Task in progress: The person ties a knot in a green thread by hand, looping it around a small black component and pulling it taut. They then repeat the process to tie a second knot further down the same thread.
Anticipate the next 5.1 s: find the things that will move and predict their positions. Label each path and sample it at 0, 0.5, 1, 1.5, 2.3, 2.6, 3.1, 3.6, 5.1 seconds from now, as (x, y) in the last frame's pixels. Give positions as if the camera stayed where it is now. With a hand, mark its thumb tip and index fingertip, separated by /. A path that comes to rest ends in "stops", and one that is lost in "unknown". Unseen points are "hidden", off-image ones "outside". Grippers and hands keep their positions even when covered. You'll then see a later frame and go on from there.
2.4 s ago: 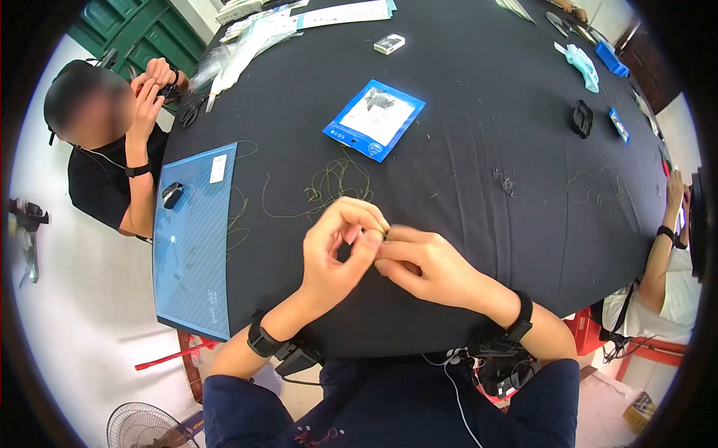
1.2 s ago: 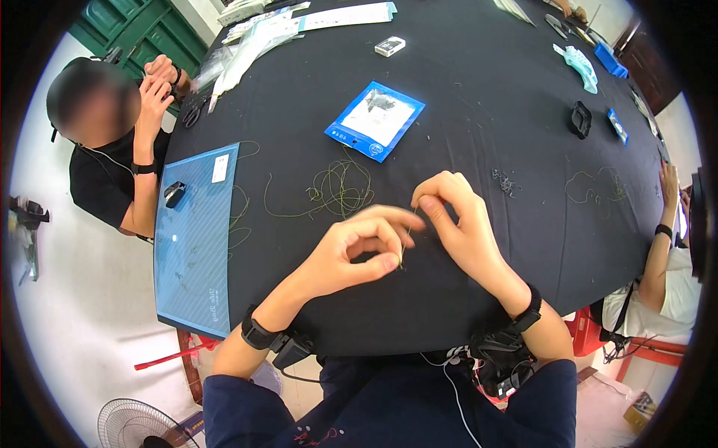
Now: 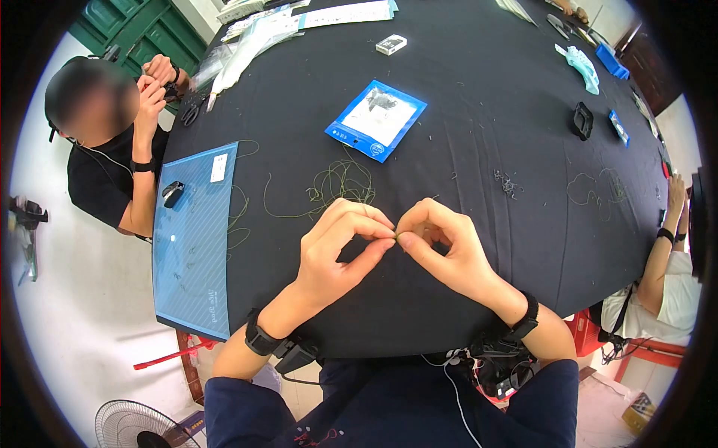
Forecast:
green thread with small hook: (396, 236) (396, 239) (404, 144) (434, 132) (392, 281) (393, 284) (393, 279) (394, 251) hidden
left hand: (385, 240)/(384, 234) (385, 237)/(385, 233) (292, 168)/(294, 166) (286, 167)/(287, 161) (379, 276)/(375, 266) (390, 286)/(386, 274) (395, 273)/(395, 263) (376, 234)/(372, 234) (175, 162)/(175, 163)
right hand: (399, 238)/(401, 234) (402, 238)/(405, 233) (517, 136)/(515, 140) (578, 128)/(573, 128) (412, 272)/(408, 268) (402, 285)/(393, 283) (399, 271)/(397, 267) (392, 242)/(391, 206) (427, 201)/(410, 206)

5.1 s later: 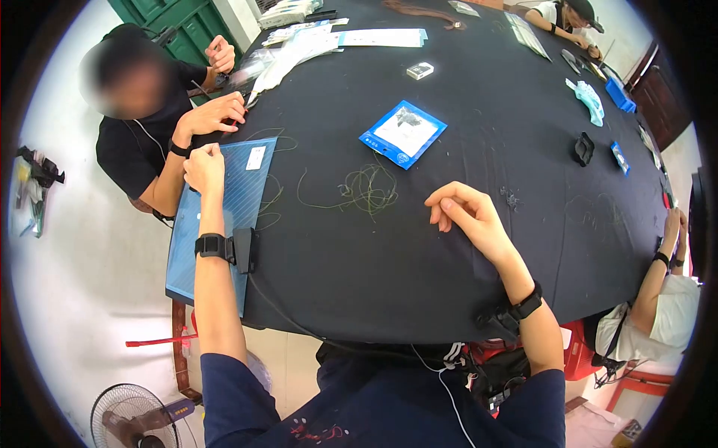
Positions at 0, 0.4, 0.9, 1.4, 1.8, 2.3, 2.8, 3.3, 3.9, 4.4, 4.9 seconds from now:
green thread: hidden hidden hidden hidden hidden (405, 193) (406, 191) (406, 192) (404, 200) (443, 168) (459, 165)
left hand: (215, 145)/(213, 147) (361, 171)/(357, 199) (370, 198)/(361, 193) (385, 198)/(379, 191) (386, 198)/(384, 191) (400, 204)/(397, 198) (397, 202)/(397, 195) (400, 200)/(399, 193) (398, 197)/(406, 174) (410, 225)/(412, 175) (409, 225)/(406, 172)
right hand: (443, 199)/(429, 202) (508, 161)/(494, 157) (484, 180)/(478, 177) (436, 219)/(426, 203) (433, 221)/(422, 205) (429, 218)/(412, 198) (430, 217)/(413, 199) (430, 215)/(413, 202) (428, 224)/(414, 209) (479, 181)/(494, 135) (544, 165)/(527, 135)

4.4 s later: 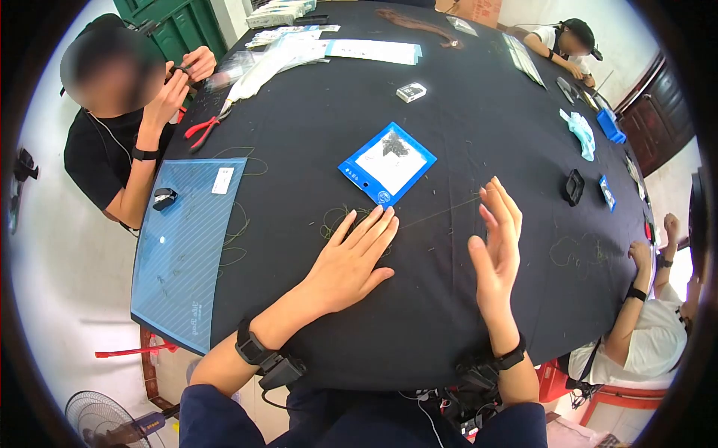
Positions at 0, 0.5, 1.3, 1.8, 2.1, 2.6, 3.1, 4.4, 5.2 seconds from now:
green thread: (432, 216) (450, 213) (397, 255) (378, 274) (348, 305) (410, 256) stops
left hand: (389, 272)/(396, 220) (388, 272)/(389, 215) (394, 256)/(400, 243) (380, 236)/(388, 238) (367, 225)/(379, 234) (382, 252)/(381, 258) (384, 253)/(392, 249) (402, 263)/(403, 254) (401, 262)/(399, 257)
right hand: (472, 237)/(496, 186) (542, 220)/(529, 185) (423, 284)/(395, 255) (407, 324)/(379, 313) (407, 333)/(401, 341) (454, 236)/(457, 227) (459, 238)/(464, 228) (414, 251)/(405, 261) (409, 256)/(412, 260)

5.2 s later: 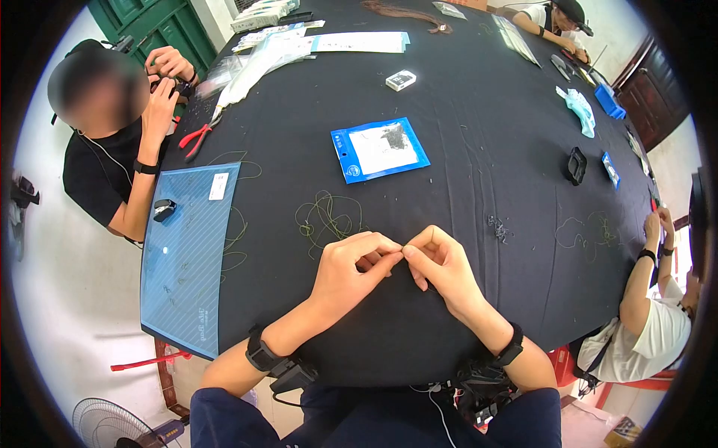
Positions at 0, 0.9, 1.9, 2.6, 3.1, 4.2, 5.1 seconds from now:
green thread: (403, 251) (403, 254) (404, 253) (404, 252) (408, 258) (431, 242) (448, 280)
left hand: (398, 255)/(397, 250) (394, 256)/(392, 254) (389, 244)/(401, 251) (398, 254)/(396, 252) (397, 261)/(396, 254) (394, 258)/(393, 253) (408, 355)/(405, 353)
right hand: (406, 248)/(410, 252) (411, 249)/(408, 252) (413, 252)/(418, 252) (409, 254)/(413, 254) (416, 254)/(408, 224) (529, 195)/(519, 197) (514, 196)/(496, 171)

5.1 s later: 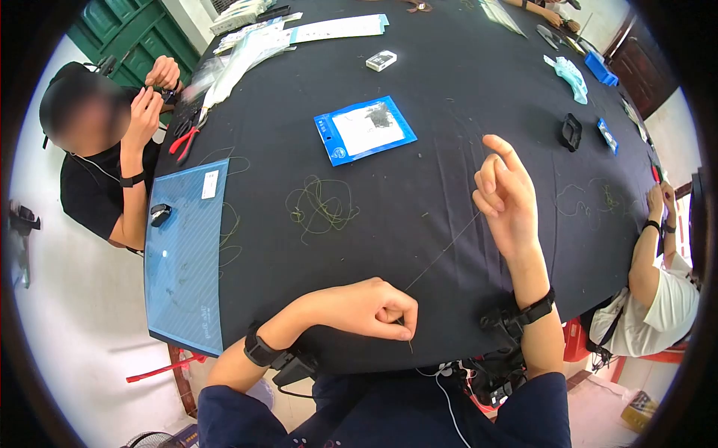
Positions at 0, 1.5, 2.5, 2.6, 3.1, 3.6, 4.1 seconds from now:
green thread: (441, 254) (411, 278) (407, 242) (404, 241) (398, 245) (398, 241) (411, 248)
small black hook: hidden hidden (399, 248) (395, 243) (393, 240) (390, 236) (407, 261)
left hand: (407, 336)/(404, 335) (400, 268)/(404, 264) (391, 251)/(386, 248) (387, 249)/(384, 245) (389, 250)/(384, 245) (382, 243)/(379, 239) (397, 263)/(394, 258)
right hand: (503, 160)/(481, 137) (418, 273)/(390, 207) (420, 233)/(421, 231) (418, 238)/(418, 232) (408, 250)/(411, 244) (413, 265)/(418, 259) (422, 235)/(421, 232)

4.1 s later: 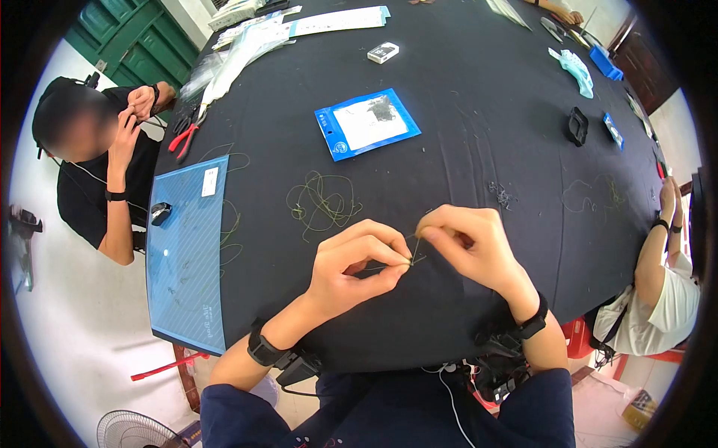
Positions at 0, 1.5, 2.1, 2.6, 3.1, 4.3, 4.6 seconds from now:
green thread: (415, 249) (415, 258) (423, 259) (404, 261) (403, 254) (402, 268) (417, 271)
small black hook: (411, 262) (422, 285) (421, 278) (406, 249) (405, 249) (403, 256) (406, 261)
left hand: (400, 264)/(398, 259) (410, 287)/(409, 285) (409, 276)/(405, 277) (394, 251)/(391, 254) (392, 255)/(392, 255) (392, 256)/(387, 260) (401, 267)/(397, 272)
right hand: (426, 234)/(425, 232) (418, 248)/(417, 245) (429, 243)/(429, 243) (409, 291)/(411, 289) (404, 280)/(405, 281) (408, 303)/(409, 306) (427, 261)/(428, 268)

